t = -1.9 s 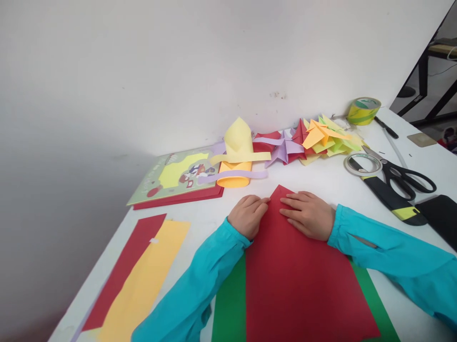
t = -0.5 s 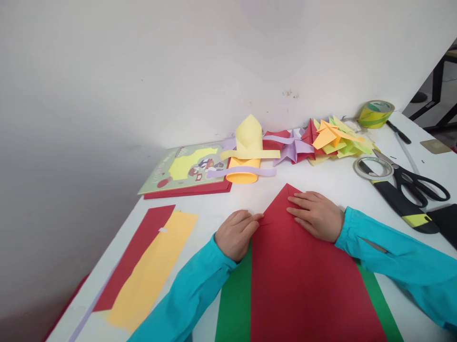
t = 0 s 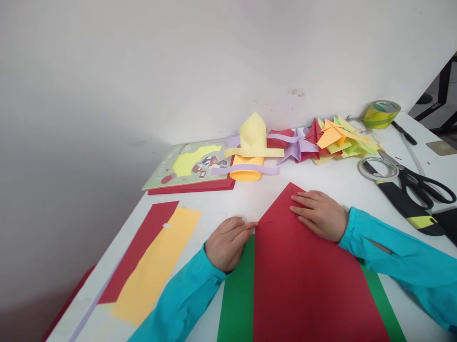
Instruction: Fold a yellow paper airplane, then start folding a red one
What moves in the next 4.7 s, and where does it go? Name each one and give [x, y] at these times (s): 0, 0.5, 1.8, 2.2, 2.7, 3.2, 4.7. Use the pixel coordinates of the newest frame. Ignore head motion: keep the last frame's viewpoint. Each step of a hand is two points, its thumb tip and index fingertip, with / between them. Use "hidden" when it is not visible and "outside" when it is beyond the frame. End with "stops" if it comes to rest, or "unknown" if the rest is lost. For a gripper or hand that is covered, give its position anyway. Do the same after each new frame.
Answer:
left hand: [247, 234]/[256, 237] [285, 216]/[291, 206] [305, 222]/[298, 202] stops
right hand: [299, 216]/[290, 209] [299, 217]/[289, 210] [293, 187]/[290, 181] [293, 185]/[290, 179] [294, 188]/[291, 181] [297, 191]/[294, 183] [326, 211]/[319, 204]

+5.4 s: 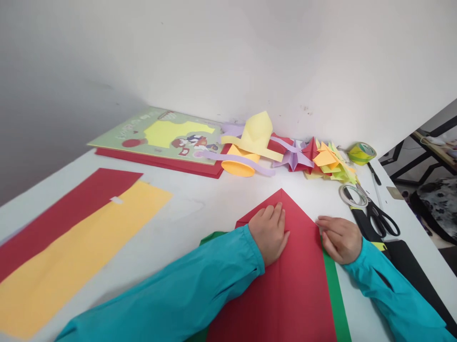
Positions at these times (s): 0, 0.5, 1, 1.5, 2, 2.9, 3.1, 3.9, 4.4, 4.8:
left hand: [288, 230]/[285, 210] [289, 230]/[285, 209] [290, 229]/[286, 209] [290, 230]/[286, 209] [290, 230]/[285, 210] [288, 229]/[285, 209] [288, 230]/[285, 209] [272, 221]/[278, 215] [270, 203]/[277, 201] [268, 201]/[275, 200]
right hand: [324, 233]/[316, 234] [286, 197]/[280, 188] [286, 202]/[282, 194] [285, 201]/[282, 192] [293, 208]/[287, 202] [322, 232]/[311, 229] [323, 237]/[315, 236] [283, 218]/[276, 210] stops

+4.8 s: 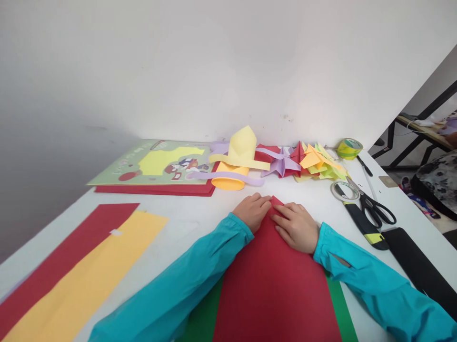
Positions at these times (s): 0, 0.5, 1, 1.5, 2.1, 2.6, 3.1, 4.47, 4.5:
red paper sheet with pointed folded end: [276, 276] [275, 280] [277, 282] [278, 286] [279, 280] [279, 279] stops
left hand: [261, 209]/[268, 207] [253, 216]/[259, 217] [237, 230]/[246, 232] [218, 245]/[227, 250] [277, 228]/[279, 214] stops
right hand: [275, 226]/[270, 217] [275, 226]/[270, 218] [275, 226]/[270, 217] [277, 226]/[270, 218] [282, 217]/[272, 208] [278, 211]/[271, 202] [284, 216]/[277, 207] [315, 242]/[309, 235] [315, 242]/[309, 235]

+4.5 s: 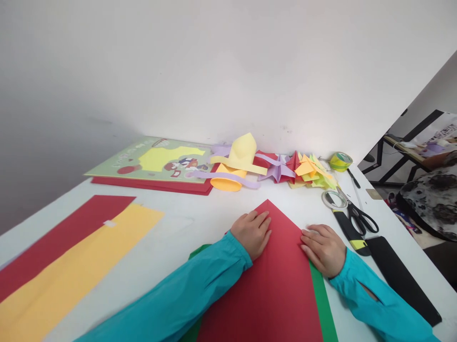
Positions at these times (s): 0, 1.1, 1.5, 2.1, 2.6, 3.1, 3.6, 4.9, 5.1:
red paper sheet with pointed folded end: [266, 277] [265, 276] [265, 277] [264, 278] [264, 279] [264, 280] [266, 283] [268, 287] [267, 287]
left hand: [271, 229]/[271, 219] [254, 211]/[261, 212] [255, 211]/[260, 213] [256, 211]/[260, 214] [256, 211]/[261, 214] [255, 213]/[259, 217] [247, 223]/[253, 225] [216, 247]/[215, 258] [233, 239]/[238, 244]
right hand: [304, 245]/[299, 239] [277, 207]/[271, 201] [275, 208]/[268, 199] [273, 209]/[268, 199] [276, 214]/[272, 205] [281, 220]/[277, 211] [283, 223]/[278, 214] stops

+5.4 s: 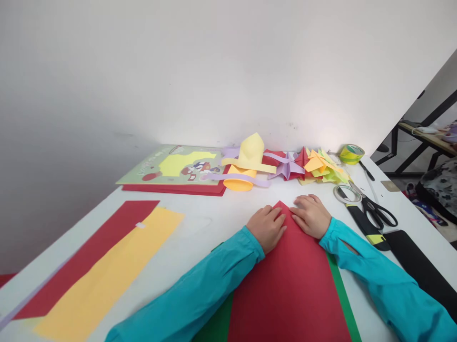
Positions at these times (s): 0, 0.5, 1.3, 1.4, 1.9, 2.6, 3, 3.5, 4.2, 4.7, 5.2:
left hand: [284, 226]/[284, 219] [285, 223]/[284, 218] [284, 223]/[286, 217] [284, 223]/[286, 217] [282, 223]/[285, 217] [284, 229]/[284, 216] [275, 213]/[281, 213] [273, 212]/[280, 209] [263, 218]/[270, 217] [250, 229]/[258, 230] [240, 244]/[244, 249]
right hand: [292, 214]/[288, 210] [283, 209]/[281, 202] [303, 225]/[299, 216] [307, 227]/[303, 219] [318, 232]/[314, 229] [321, 228]/[319, 233] [285, 231]/[280, 222] stops

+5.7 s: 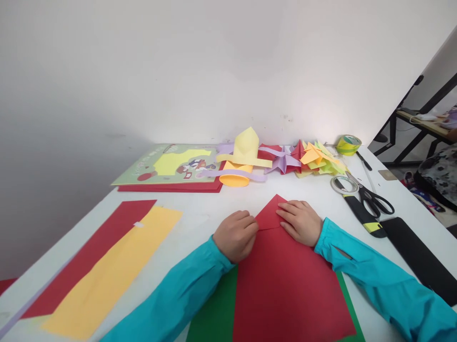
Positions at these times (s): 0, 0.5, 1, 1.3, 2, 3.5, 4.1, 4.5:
left hand: [254, 227]/[256, 235] [282, 224]/[283, 218] [282, 224]/[284, 217] [282, 224]/[284, 217] [281, 224]/[284, 217] [271, 215]/[271, 214] [252, 233]/[250, 237] [239, 241]/[239, 246]
right hand: [282, 221]/[276, 213] [279, 206]/[278, 193] [287, 209]/[285, 200] [294, 214]/[292, 204] [313, 222]/[309, 218] [281, 218]/[276, 212] stops

